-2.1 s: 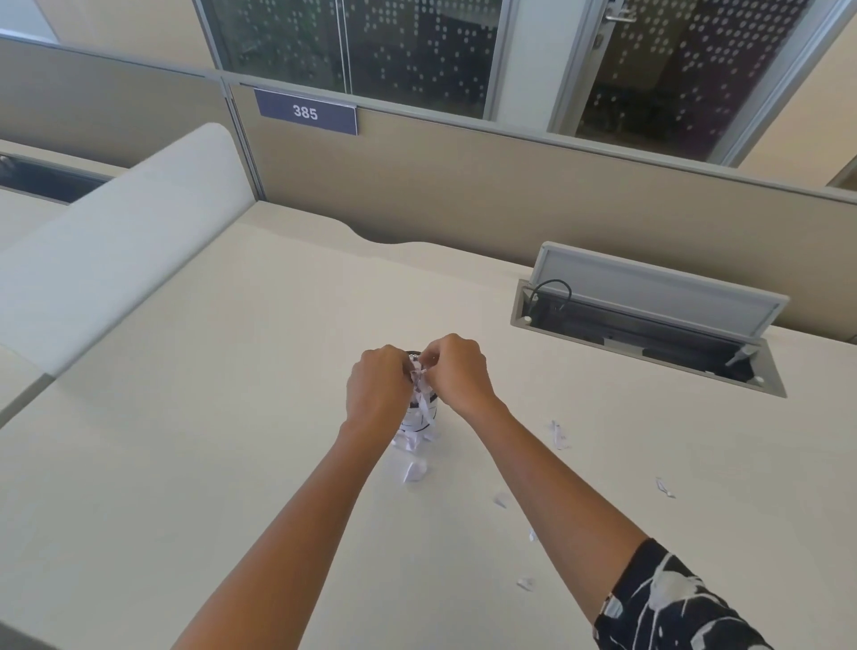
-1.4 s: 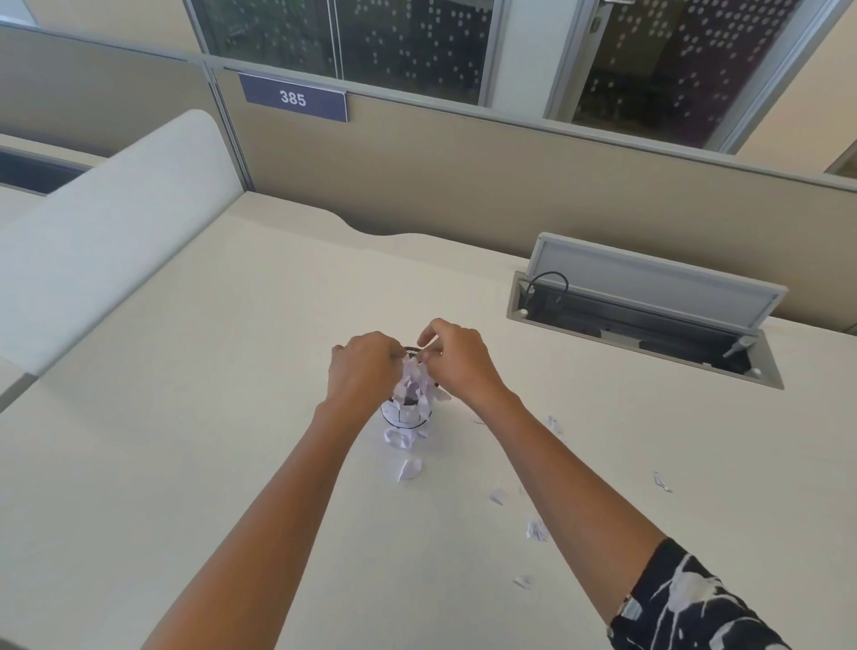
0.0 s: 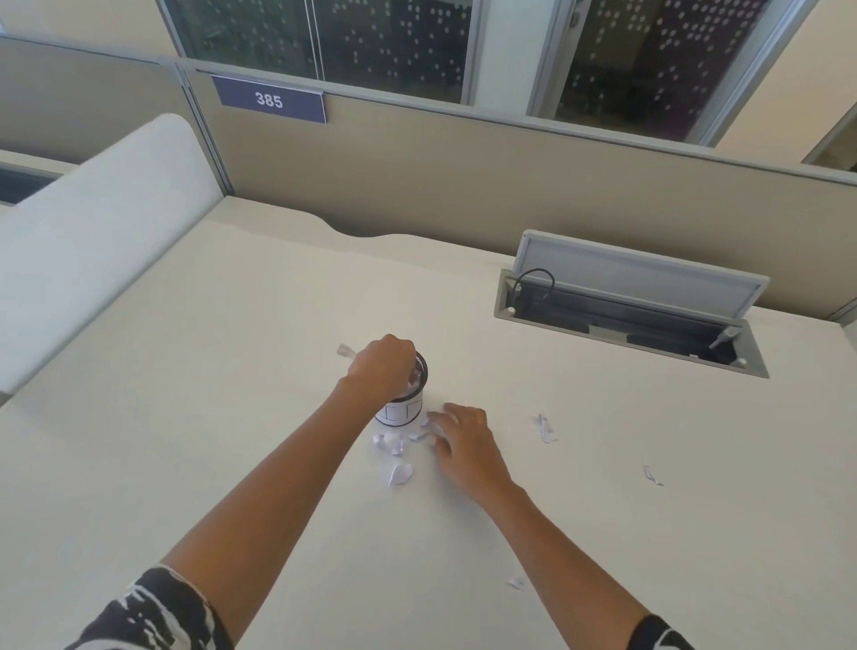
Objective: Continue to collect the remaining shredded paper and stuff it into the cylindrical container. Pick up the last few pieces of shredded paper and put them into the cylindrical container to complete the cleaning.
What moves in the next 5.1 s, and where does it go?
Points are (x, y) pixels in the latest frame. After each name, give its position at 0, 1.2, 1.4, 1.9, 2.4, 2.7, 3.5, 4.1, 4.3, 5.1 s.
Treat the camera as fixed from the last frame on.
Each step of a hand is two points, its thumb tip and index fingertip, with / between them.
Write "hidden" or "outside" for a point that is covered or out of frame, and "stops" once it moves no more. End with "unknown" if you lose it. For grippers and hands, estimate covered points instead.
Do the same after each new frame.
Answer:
bunch of white shredded paper: (398, 449) (479, 476) (479, 477) (527, 501) (532, 498) (533, 498) (538, 508) (513, 525) (491, 482) (397, 365)
left hand: (398, 374)/(402, 371) (348, 395)/(354, 361) (362, 385)/(365, 369) (352, 390)/(365, 381) (490, 448)/(497, 430) (486, 442)/(503, 410) (530, 517)/(537, 490) (489, 507)/(511, 506) (473, 478)/(491, 475) (399, 379)/(395, 348)
right hand: (441, 439)/(428, 420) (483, 468)/(479, 454) (484, 470)/(479, 453) (542, 491)/(541, 466) (649, 489)/(649, 458) (581, 485)/(566, 446) (552, 529)/(538, 482) (534, 520)/(519, 515) (506, 484)/(496, 481) (401, 362)/(402, 339)

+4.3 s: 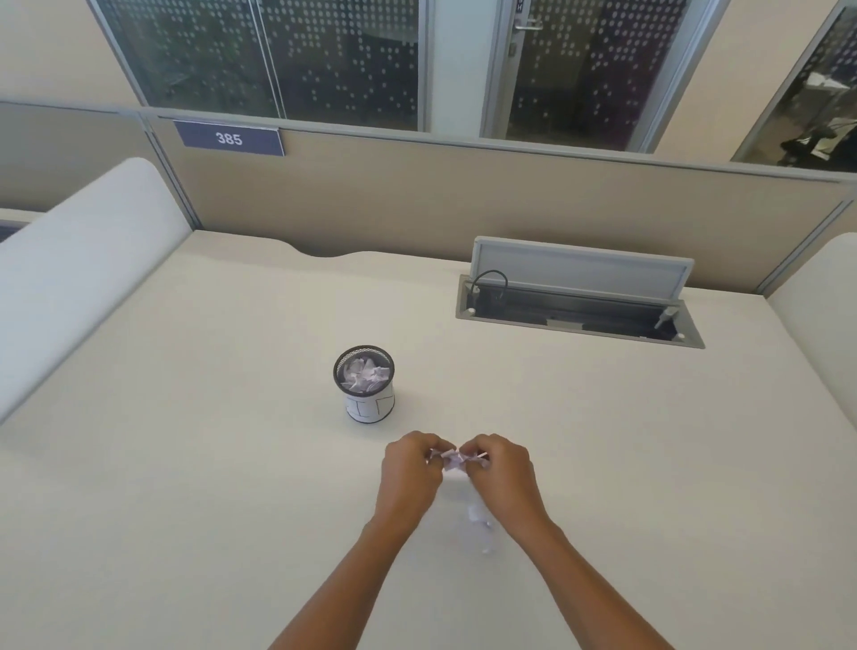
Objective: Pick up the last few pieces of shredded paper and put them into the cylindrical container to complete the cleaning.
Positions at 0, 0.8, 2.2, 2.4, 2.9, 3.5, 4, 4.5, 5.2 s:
bunch of white shredded paper: (455, 460) (362, 363) (377, 374) (383, 373) (382, 373) (381, 373) (373, 373) (365, 373) (365, 373)
small clump of paper scraps: (479, 517) (479, 517) (479, 517) (475, 510) (463, 493) (495, 505) (494, 497) (481, 464) (457, 461)
left hand: (440, 459)/(455, 454) (364, 376)/(359, 349) (370, 369)/(377, 373) (374, 370)/(371, 379) (365, 370)/(368, 368) (373, 369)/(370, 373) (370, 357)/(395, 347) (464, 480)/(460, 436) (448, 460)/(456, 459)
right hand: (470, 461)/(461, 459) (364, 360)/(365, 340) (456, 453)/(442, 453) (449, 474)/(438, 477) (461, 521)/(456, 515) (528, 490)/(523, 472) (487, 520)/(499, 491) (485, 483)/(502, 443) (469, 460)/(459, 455)

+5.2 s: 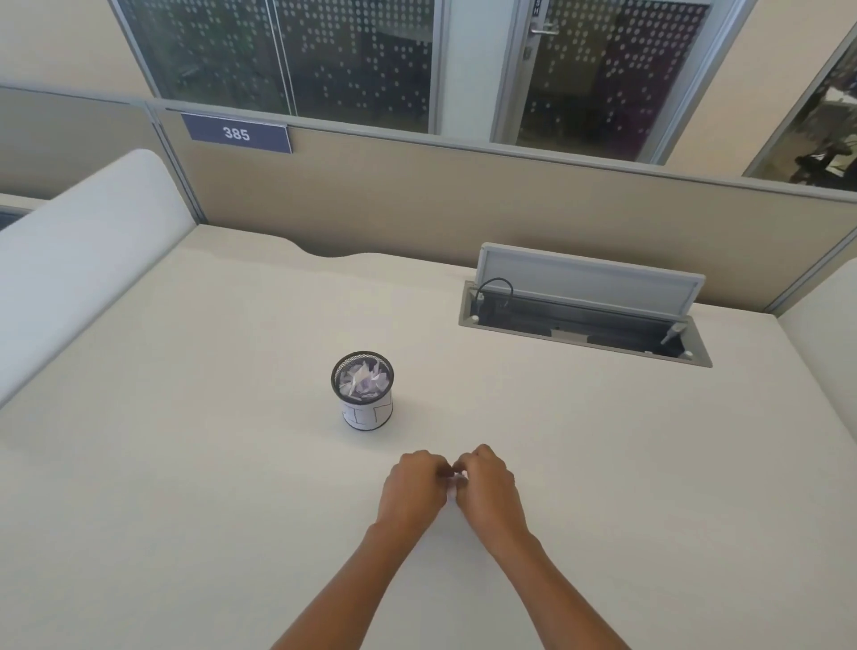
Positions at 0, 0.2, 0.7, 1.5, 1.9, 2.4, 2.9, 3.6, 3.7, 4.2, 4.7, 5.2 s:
small clump of paper scraps: (454, 474) (429, 457) (368, 382) (363, 379) (363, 379) (363, 379) (363, 379) (363, 379) (363, 379) (363, 379) (363, 379) hidden
few tiny paper scraps: hidden hidden hidden (373, 473) (373, 473) (373, 473) (373, 473) (401, 495) (405, 498) (427, 514) (370, 423) (363, 371)
left hand: (445, 473)/(453, 472) (423, 457)/(426, 457) (355, 388)/(364, 381) (325, 424)/(322, 408) (354, 455)/(346, 424) (408, 489)/(404, 454) (396, 479)/(389, 431) (400, 491)/(420, 485) (401, 492)/(420, 488) (401, 511)/(424, 508) (357, 423)/(373, 417) (335, 378)/(365, 359)
right hand: (466, 474)/(457, 468) (434, 457)/(428, 449) (373, 385)/(363, 372) (421, 406)/(407, 401) (388, 449)/(391, 429) (436, 486)/(420, 469) (518, 470)/(509, 436) (466, 502)/(444, 475) (471, 511)/(449, 493) (448, 519)/(429, 516) (389, 424)/(372, 421) (401, 366)/(375, 362)

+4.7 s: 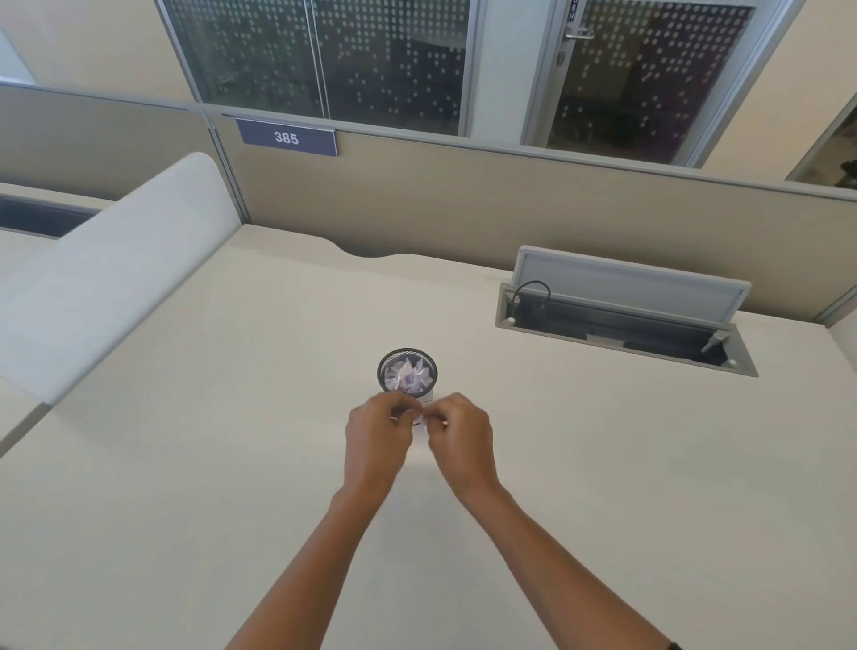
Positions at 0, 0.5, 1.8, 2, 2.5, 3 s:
few tiny paper scraps: (419, 417) (412, 366) hidden hidden hidden hidden
left hand: (404, 417)/(421, 412) (383, 373)/(414, 355) (405, 373)/(410, 373) (404, 372)/(410, 373) (413, 372)/(421, 370) (459, 359)/(461, 367)
right hand: (436, 419)/(419, 416) (447, 363)/(423, 359) (550, 506)/(550, 479) (555, 519)/(556, 489) (609, 553)/(612, 520) (638, 547)/(634, 515)

